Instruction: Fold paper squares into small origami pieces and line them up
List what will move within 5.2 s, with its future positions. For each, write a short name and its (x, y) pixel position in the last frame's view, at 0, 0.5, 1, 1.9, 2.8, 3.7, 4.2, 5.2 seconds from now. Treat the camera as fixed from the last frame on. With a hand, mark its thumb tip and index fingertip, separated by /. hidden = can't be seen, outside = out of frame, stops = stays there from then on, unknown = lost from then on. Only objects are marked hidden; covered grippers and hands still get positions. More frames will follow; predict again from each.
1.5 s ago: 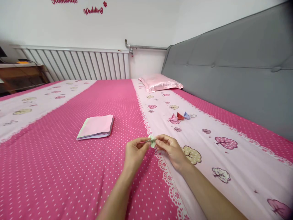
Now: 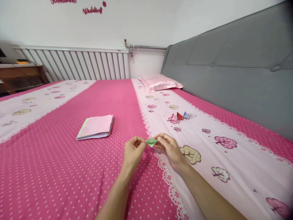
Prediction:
light green origami piece: (152, 142) (147, 142) (148, 145) (150, 148) (149, 147) (143, 144) (149, 138) (193, 111)
left hand: (146, 142)/(146, 143) (149, 144)/(146, 140) (145, 145)/(148, 142) (147, 145)/(149, 143) (150, 147)/(151, 143) (143, 144)/(143, 139) (144, 137)/(141, 136) (147, 142)/(144, 140)
right hand: (158, 137)/(156, 139) (152, 145)/(154, 143) (150, 149)/(151, 141) (152, 146)/(148, 142) (151, 147)/(150, 142) (154, 150)/(146, 148) (156, 142)/(153, 143) (197, 112)/(197, 111)

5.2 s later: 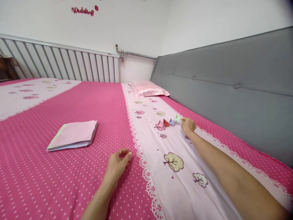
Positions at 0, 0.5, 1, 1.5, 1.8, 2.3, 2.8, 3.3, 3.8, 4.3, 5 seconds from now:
pink paper square: (76, 133) (76, 133) (76, 133) (76, 133) (76, 133) (76, 133) (75, 137) (103, 149) (126, 157) (124, 153) (126, 156)
left hand: (133, 152)/(130, 150) (133, 152)/(131, 151) (133, 152)/(131, 151) (132, 151)/(130, 151) (130, 151)/(130, 150) (105, 145)/(106, 140) (107, 146)/(110, 142) (105, 147)/(108, 141) (117, 148)/(118, 139) (127, 158)/(127, 145) (115, 153)/(110, 144)
right hand: (182, 120)/(182, 120) (181, 122)/(180, 121) (182, 121)/(181, 121) (183, 119)/(182, 117) (167, 111)/(167, 112) (94, 139)/(93, 130) (89, 141)/(85, 143) (126, 142)/(122, 143) (133, 144)/(130, 132) (122, 152)/(124, 143) (136, 149)/(140, 140)

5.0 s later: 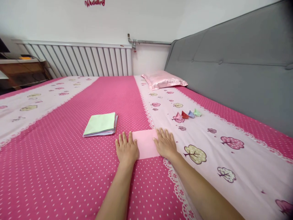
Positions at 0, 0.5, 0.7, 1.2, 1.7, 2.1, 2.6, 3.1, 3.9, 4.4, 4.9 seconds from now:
pink paper square: (145, 144) (148, 143) (148, 143) (149, 143) (150, 143) (150, 135) (152, 135) (151, 129) (148, 127) (145, 127) (145, 126)
left hand: (135, 140)/(129, 132) (127, 146)/(131, 139) (129, 147)/(133, 137) (132, 148)/(138, 137) (136, 147)/(141, 138) (145, 143)/(143, 133) (148, 143)/(145, 132) (145, 139)/(144, 132) (138, 132)/(135, 132) (135, 130)/(124, 124) (134, 132)/(128, 126)
right hand: (155, 138)/(157, 130) (170, 139)/(163, 128) (167, 143)/(158, 133) (163, 143)/(156, 137) (159, 139)/(156, 137) (160, 136)/(157, 131) (160, 134)/(157, 131) (159, 134)/(156, 132) (154, 131)/(156, 131) (154, 131)/(160, 122) (153, 131)/(158, 124)

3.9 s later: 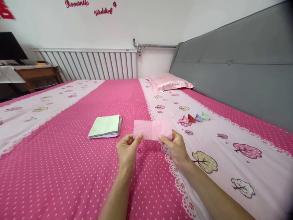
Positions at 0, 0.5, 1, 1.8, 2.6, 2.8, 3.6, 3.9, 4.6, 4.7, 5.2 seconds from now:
pink paper square: (153, 130) (150, 130) (150, 129) (150, 128) (151, 130) (151, 130) (143, 128) (138, 128) (151, 132) stops
left hand: (142, 135)/(140, 135) (140, 133)/(129, 126) (139, 135)/(133, 129) (135, 134)/(134, 134) (150, 138)/(150, 141) (150, 138)/(150, 140) (144, 136)/(143, 140) (141, 136)/(140, 138) (153, 142)/(152, 146) (152, 141)/(151, 147) (136, 135)/(135, 136)
right hand: (160, 135)/(162, 134) (159, 135)/(166, 125) (159, 135)/(163, 127) (159, 135)/(160, 129) (153, 140)/(152, 137) (154, 140)/(152, 142) (159, 135)/(161, 139) (171, 126)/(170, 127) (153, 141)/(153, 141) (153, 142)/(152, 142) (153, 142)/(153, 137)

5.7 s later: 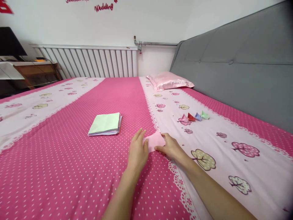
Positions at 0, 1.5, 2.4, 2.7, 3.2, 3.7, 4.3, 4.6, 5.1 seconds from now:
pink paper square: (152, 142) (147, 145) (155, 121) (146, 127) (150, 137) (153, 143) (151, 133) (154, 131) (151, 130)
left hand: (146, 139)/(146, 131) (147, 149)/(130, 139) (140, 132)/(137, 131) (143, 133)/(143, 133) (143, 135)/(143, 139) (147, 138)/(150, 138) (146, 135)/(152, 133) (149, 135)/(157, 132) (151, 136)/(156, 133)
right hand: (156, 147)/(160, 135) (156, 139)/(160, 132) (162, 130)/(163, 126) (153, 137)/(154, 130) (161, 133)/(156, 124) (157, 141)/(152, 142) (154, 145)/(150, 138) (155, 137)/(152, 134) (156, 134)/(154, 138)

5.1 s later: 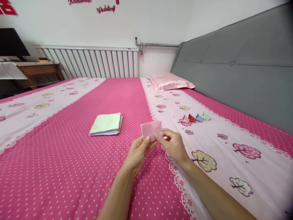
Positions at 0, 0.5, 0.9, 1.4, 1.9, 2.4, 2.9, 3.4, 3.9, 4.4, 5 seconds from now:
pink paper square: (152, 131) (162, 144) (164, 147) (162, 144) (162, 143) (161, 143) (162, 140) (155, 138) (151, 133) (152, 134) (143, 133)
left hand: (152, 136)/(157, 134) (162, 148)/(165, 154) (162, 148)/(162, 155) (157, 140)/(160, 151) (159, 143)/(161, 151) (169, 155)/(169, 163) (166, 151)/(168, 158) (152, 138)/(159, 133) (147, 137)/(153, 133) (151, 137)/(146, 124) (141, 132)/(145, 128)
right hand: (157, 134)/(155, 138) (158, 140)/(158, 126) (161, 135)/(161, 137) (163, 130)/(163, 135) (163, 129)/(163, 135) (164, 129)/(165, 136) (167, 127)/(165, 133) (162, 132)/(155, 132) (159, 138)/(152, 129) (162, 140)/(152, 142) (160, 139)/(153, 137)

